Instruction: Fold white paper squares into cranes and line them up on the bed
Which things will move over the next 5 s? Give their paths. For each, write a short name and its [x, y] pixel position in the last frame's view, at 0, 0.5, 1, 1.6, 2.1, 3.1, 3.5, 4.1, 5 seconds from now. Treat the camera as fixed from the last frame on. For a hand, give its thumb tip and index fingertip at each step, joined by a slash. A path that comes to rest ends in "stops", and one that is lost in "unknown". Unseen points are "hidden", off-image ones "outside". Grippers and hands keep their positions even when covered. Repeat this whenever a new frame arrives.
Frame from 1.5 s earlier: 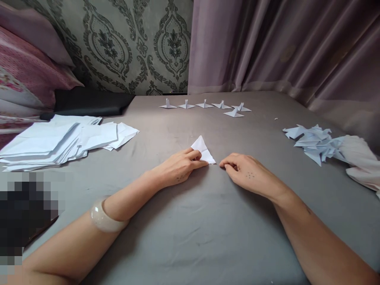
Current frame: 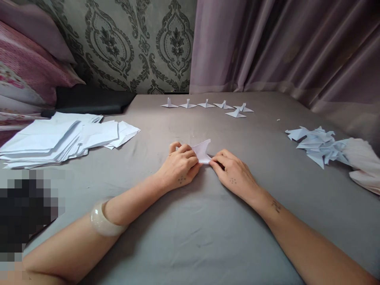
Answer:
white paper being folded into a crane: [201, 153] [201, 151] [201, 150] [205, 152] [204, 152] [203, 144] [204, 151] [206, 155] [204, 164]
left hand: [201, 162]/[195, 169] [190, 163]/[197, 159] [198, 158]/[197, 158] [200, 166]/[203, 167] [199, 163]/[203, 162] [195, 145]/[192, 149] [197, 150]/[194, 154] [201, 156]/[201, 151] [205, 158]/[199, 161]
right hand: [213, 162]/[211, 166] [214, 166]/[203, 165] [213, 170]/[202, 167] [221, 173]/[210, 173] [225, 165]/[219, 167] [222, 156]/[224, 141] [214, 158]/[218, 151] [214, 157]/[212, 150] [211, 160]/[205, 164]

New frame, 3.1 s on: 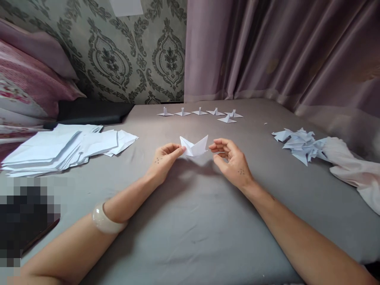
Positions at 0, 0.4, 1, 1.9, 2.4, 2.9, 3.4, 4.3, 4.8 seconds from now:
white paper being folded into a crane: [195, 147] [196, 154] [198, 157] [196, 165] [192, 156] [190, 154] [191, 154] [196, 153] [197, 152]
left hand: [187, 148]/[186, 152] [189, 152]/[187, 156] [193, 158]/[193, 154] [197, 159]/[192, 162] [188, 151]/[187, 149] [185, 148]/[183, 145] [184, 148]/[181, 146] [189, 152]/[187, 150] [189, 153]/[188, 150]
right hand: [213, 157]/[213, 144] [205, 159]/[208, 153] [205, 158]/[203, 152] [201, 160]/[196, 165] [210, 153]/[208, 154] [202, 167]/[201, 164] [204, 162]/[203, 160] [208, 155]/[209, 155] [208, 155]/[209, 155]

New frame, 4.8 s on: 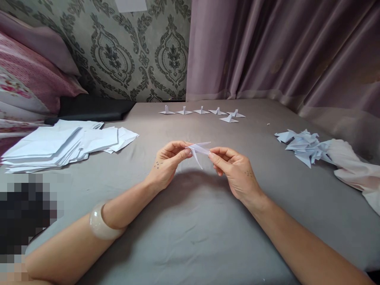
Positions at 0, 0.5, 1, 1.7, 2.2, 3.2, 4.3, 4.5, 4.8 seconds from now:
white paper being folded into a crane: [198, 150] [199, 152] [199, 151] [199, 155] [197, 157] [196, 161] [201, 157] [204, 160] [204, 162]
left hand: [191, 152]/[190, 149] [191, 152]/[190, 149] [191, 152]/[190, 149] [192, 153]/[191, 150] [191, 153]/[189, 151] [193, 153]/[189, 154] [196, 156]/[195, 158] [200, 160]/[201, 160] [203, 162]/[205, 161]
right hand: [210, 154]/[211, 154] [210, 154]/[209, 156] [211, 154]/[210, 153] [206, 159]/[205, 160] [203, 162]/[202, 160] [200, 166]/[199, 164] [207, 155]/[209, 156] stops

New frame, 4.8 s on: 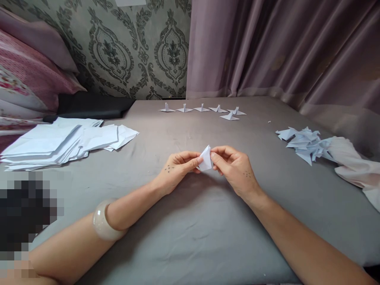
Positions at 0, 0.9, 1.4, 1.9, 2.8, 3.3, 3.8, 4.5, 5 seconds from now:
white paper being folded into a crane: [205, 159] [202, 164] [195, 168] [195, 164] [196, 163] stops
left hand: [204, 159]/[207, 158] [203, 158]/[205, 160] [202, 157]/[198, 165] [196, 151]/[196, 164] [189, 166]/[193, 163] [191, 156]/[191, 162] [191, 157]/[189, 161] [192, 158]/[197, 162] [187, 162]/[197, 165]
right hand: [209, 154]/[210, 155] [202, 160]/[204, 159] [196, 166]/[196, 169] [197, 164]/[198, 168] [205, 163]/[197, 162] [200, 157]/[201, 162] [199, 156]/[201, 161] [201, 157]/[197, 159] [207, 161]/[196, 162]

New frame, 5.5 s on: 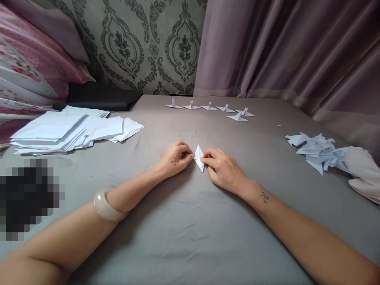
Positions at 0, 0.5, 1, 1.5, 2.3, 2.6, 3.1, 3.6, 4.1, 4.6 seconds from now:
white paper being folded into a crane: [199, 158] [203, 151] [203, 149] [201, 151] [201, 163] stops
left hand: [193, 156]/[193, 158] [200, 150]/[196, 153] [202, 154]/[197, 140] [198, 151]/[200, 154] [194, 166]/[200, 164] [197, 166]/[200, 164] [196, 159]/[194, 162] [194, 159]/[192, 159] [193, 166]/[198, 168] [193, 158]/[191, 162]
right hand: [212, 164]/[201, 164] [207, 148]/[207, 148] [204, 152]/[203, 151] [210, 155]/[203, 154] [210, 167]/[201, 163] [210, 164]/[201, 163] [205, 158]/[205, 162] [204, 157]/[205, 161] [210, 162]/[199, 163] [213, 162]/[203, 163]

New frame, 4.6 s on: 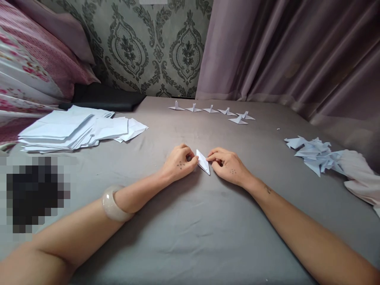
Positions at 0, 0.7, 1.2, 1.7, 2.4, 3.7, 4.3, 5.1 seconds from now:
white paper being folded into a crane: [202, 162] [208, 146] [211, 149] [213, 149] [204, 150] [206, 159] [201, 154] [202, 152]
left hand: [196, 159]/[195, 163] [205, 152]/[201, 153] [209, 155]/[201, 146] [207, 155]/[206, 148] [204, 150]/[203, 148] [209, 157]/[205, 158] [205, 152]/[203, 155] [205, 151]/[205, 150]
right hand: [216, 163]/[206, 163] [218, 151]/[217, 150] [215, 149]/[211, 152] [217, 149]/[209, 153] [206, 154]/[204, 154] [206, 157]/[205, 160] [200, 162]/[201, 170] [209, 151]/[210, 153]

